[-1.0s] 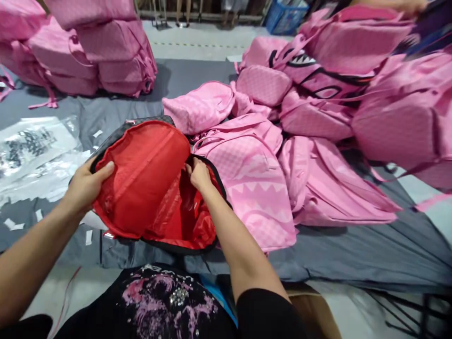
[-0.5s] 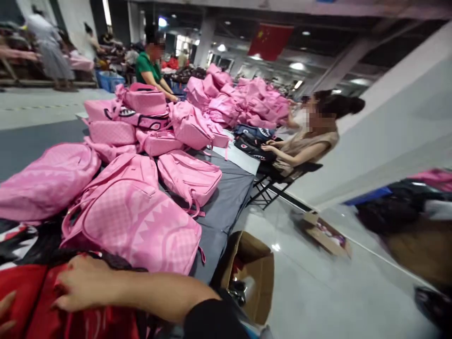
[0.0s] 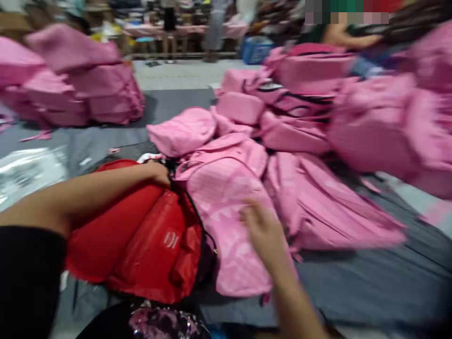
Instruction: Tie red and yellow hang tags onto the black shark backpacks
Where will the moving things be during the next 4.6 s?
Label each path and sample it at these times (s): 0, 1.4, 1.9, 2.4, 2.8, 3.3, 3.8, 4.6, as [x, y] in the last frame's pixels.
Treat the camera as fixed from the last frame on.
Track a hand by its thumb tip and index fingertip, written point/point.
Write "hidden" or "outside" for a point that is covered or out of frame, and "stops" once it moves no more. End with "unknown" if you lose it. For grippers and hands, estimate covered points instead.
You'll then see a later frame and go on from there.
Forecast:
black shark backpack with red lining: hidden [127, 242] [126, 237] [123, 233] [126, 232] [130, 229] [130, 223] [129, 221]

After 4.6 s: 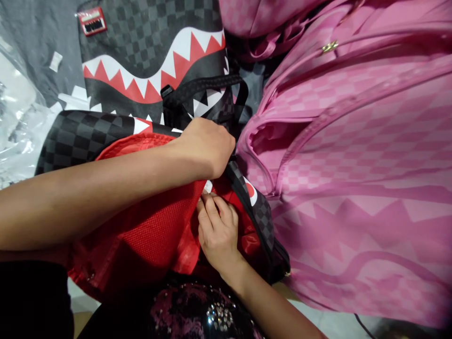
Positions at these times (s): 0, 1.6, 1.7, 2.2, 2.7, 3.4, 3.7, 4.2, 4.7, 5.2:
black shark backpack with red lining: [164, 205] [157, 199] [157, 200] [157, 201] [158, 200] [157, 200] [157, 200] [154, 200] stops
left hand: [217, 164]/[219, 154] [222, 160]/[225, 153] [215, 161]/[222, 155] [215, 163]/[227, 151] [213, 166]/[228, 152] [217, 160]/[226, 152] [217, 159]/[225, 155] [216, 164]/[226, 155] [217, 159]/[224, 157] [220, 162]/[227, 159]

